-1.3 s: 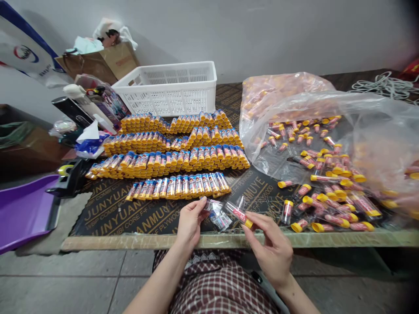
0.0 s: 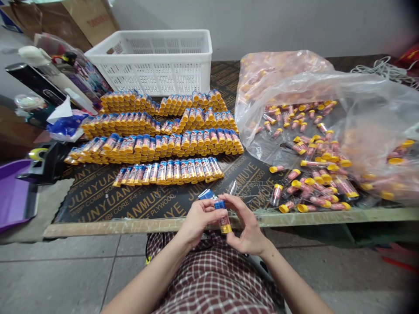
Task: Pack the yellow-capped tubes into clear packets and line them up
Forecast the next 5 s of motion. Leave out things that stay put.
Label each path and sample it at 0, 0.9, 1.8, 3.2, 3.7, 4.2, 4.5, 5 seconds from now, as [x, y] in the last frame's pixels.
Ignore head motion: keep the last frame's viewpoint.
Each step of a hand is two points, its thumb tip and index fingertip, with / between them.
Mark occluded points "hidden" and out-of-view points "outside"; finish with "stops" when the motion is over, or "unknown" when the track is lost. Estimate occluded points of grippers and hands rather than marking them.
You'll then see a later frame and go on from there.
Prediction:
yellow-capped tube: [224, 220] [144, 171] hidden hidden hidden hidden hidden hidden
clear packet with blue top: [223, 215] [144, 169] hidden hidden hidden hidden hidden hidden
yellow-capped tube: [276, 194] [275, 192] [254, 189] [230, 211] [218, 208] [221, 215] stops
clear packet with blue top: hidden hidden [210, 199] [211, 198] [212, 201] [219, 210] stops
left hand: [228, 212]/[226, 205] [159, 162]/[152, 163] [203, 198]/[201, 202] [204, 187]/[203, 193] [213, 195]/[208, 189] [223, 204]/[223, 203] [226, 210]/[226, 205] [225, 209]/[224, 205]
right hand: [232, 231]/[226, 197] [266, 192]/[274, 183] [254, 191]/[248, 182] [223, 211]/[236, 180] [219, 221]/[225, 189] [228, 222]/[224, 190] [228, 228]/[223, 194] [225, 227]/[224, 190]

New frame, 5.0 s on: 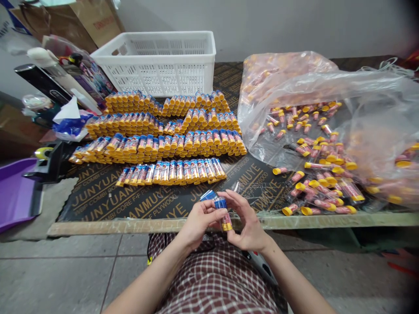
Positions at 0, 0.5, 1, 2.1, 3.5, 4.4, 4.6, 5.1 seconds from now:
yellow-capped tube: [225, 218] [146, 173] hidden hidden hidden hidden hidden hidden
clear packet with blue top: [223, 214] [146, 171] hidden hidden hidden hidden hidden hidden
yellow-capped tube: [281, 170] [272, 172] [257, 175] [242, 200] [218, 203] [225, 220] [225, 221] [134, 174]
clear packet with blue top: hidden hidden [212, 201] [213, 200] [210, 195] [223, 216] [223, 215] [137, 172]
left hand: [227, 210]/[226, 206] [154, 166]/[146, 169] [204, 196]/[200, 197] [205, 198]/[204, 201] [207, 186]/[205, 186] [228, 211]/[226, 213] [228, 212]/[227, 213] [148, 166]/[142, 171]
right hand: [227, 228]/[226, 192] [275, 172]/[268, 170] [255, 183]/[257, 165] [240, 204]/[239, 198] [233, 215]/[224, 208] [231, 231]/[226, 198] [231, 231]/[227, 197] [235, 211]/[244, 181]

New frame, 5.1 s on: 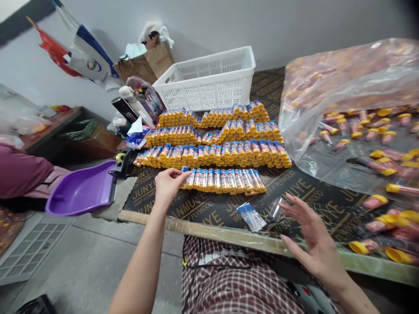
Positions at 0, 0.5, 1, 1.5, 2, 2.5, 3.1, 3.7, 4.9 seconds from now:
yellow-capped tube: [372, 203] [372, 203] [361, 206] [304, 210] [284, 217] [278, 220] [264, 228] [271, 242] hidden
clear packet with blue top: hidden hidden [253, 215] [252, 214] [248, 206] [249, 206] [258, 219] [269, 236] hidden
left hand: [194, 173]/[188, 176] [218, 186]/[213, 187] [247, 210]/[242, 214] [246, 210]/[242, 214] [251, 208]/[241, 203] [243, 197]/[241, 201] [262, 213]/[255, 206] [277, 237]/[271, 228] [187, 171]/[184, 173]
right hand: [285, 234]/[297, 200] [324, 208]/[332, 190] [364, 210]/[351, 205] [304, 214]/[302, 202] [297, 233]/[290, 220] [289, 241]/[284, 224] [279, 241]/[270, 222] [278, 257]/[274, 217] [320, 228]/[319, 205]

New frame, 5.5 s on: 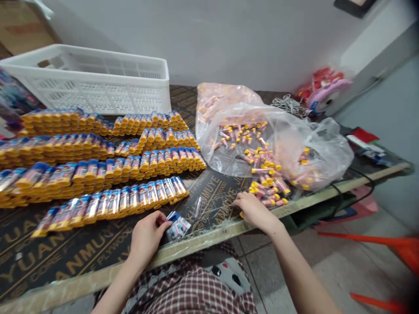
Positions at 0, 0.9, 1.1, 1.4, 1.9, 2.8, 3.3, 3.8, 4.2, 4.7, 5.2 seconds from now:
yellow-capped tube: [243, 214] [243, 212] [238, 209] [200, 212] [181, 227] [180, 246] [123, 231] [53, 219] hidden hidden hidden
clear packet with blue top: [175, 222] [167, 219] [166, 216] [165, 215] [172, 219] [182, 239] [133, 223] [59, 214] hidden hidden hidden
yellow-capped tube: hidden hidden hidden hidden hidden hidden hidden hidden [229, 206] [207, 212] [206, 209]
left hand: [169, 220]/[165, 224] [170, 219]/[160, 219] [171, 220]/[167, 216] [165, 213]/[165, 215] [161, 211]/[163, 217] [189, 236]/[187, 228] [138, 218]/[133, 220] [60, 202]/[54, 215] [152, 217]/[152, 218] [169, 220]/[166, 225] [171, 218]/[162, 221]
right hand: [246, 209]/[234, 210] [250, 211]/[239, 210] [243, 209]/[233, 207] [207, 216]/[201, 206] [194, 234]/[188, 227] [194, 253]/[181, 221] [207, 214]/[213, 184] unknown

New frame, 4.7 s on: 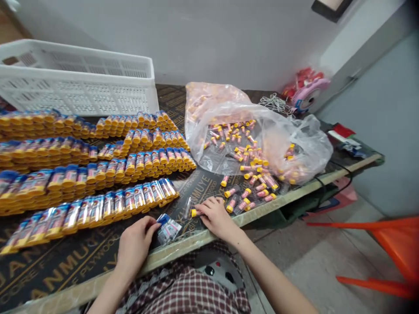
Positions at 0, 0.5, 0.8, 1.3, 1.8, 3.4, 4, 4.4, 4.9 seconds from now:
yellow-capped tube: [198, 212] [196, 209] [187, 216] [188, 219] [174, 231] [177, 251] [50, 227] [29, 229] hidden
clear packet with blue top: [166, 224] [161, 222] [155, 220] [158, 220] [161, 224] [174, 245] [50, 224] [28, 226] hidden
left hand: [158, 223]/[156, 228] [160, 221]/[150, 225] [159, 223]/[154, 215] [150, 214]/[151, 220] [148, 215]/[150, 222] [177, 240]/[179, 233] [51, 218]/[50, 219] [24, 215]/[18, 231] [160, 225]/[156, 224]
right hand: [203, 215]/[195, 210] [196, 213]/[194, 201] [195, 223]/[190, 215] [196, 231]/[190, 221] [188, 242]/[176, 234] [187, 260]/[176, 224] [199, 208]/[187, 200] [217, 204]/[213, 197] [216, 210]/[212, 210]

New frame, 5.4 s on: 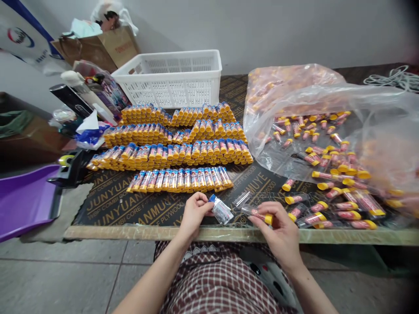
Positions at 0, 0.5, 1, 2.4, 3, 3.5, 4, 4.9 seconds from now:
yellow-capped tube: [258, 215] [239, 212] [226, 216] [211, 223] hidden hidden hidden hidden
clear packet with blue top: [217, 205] [214, 202] [217, 206] [216, 217] hidden hidden hidden hidden
yellow-capped tube: [295, 200] [295, 200] [295, 200] [295, 200] [295, 200] [294, 201] [292, 198] [242, 209]
clear packet with blue top: hidden hidden hidden hidden hidden [220, 209] [218, 207] [215, 199]
left hand: [217, 203]/[208, 202] [209, 193]/[207, 196] [210, 193]/[210, 200] [218, 209]/[215, 209] unknown
right hand: [254, 216]/[257, 213] [247, 225]/[246, 215] [240, 228]/[233, 219] [231, 240]/[234, 203] [248, 222]/[251, 196] [291, 201]/[285, 193] [284, 197]/[284, 198] [256, 217]/[250, 211]

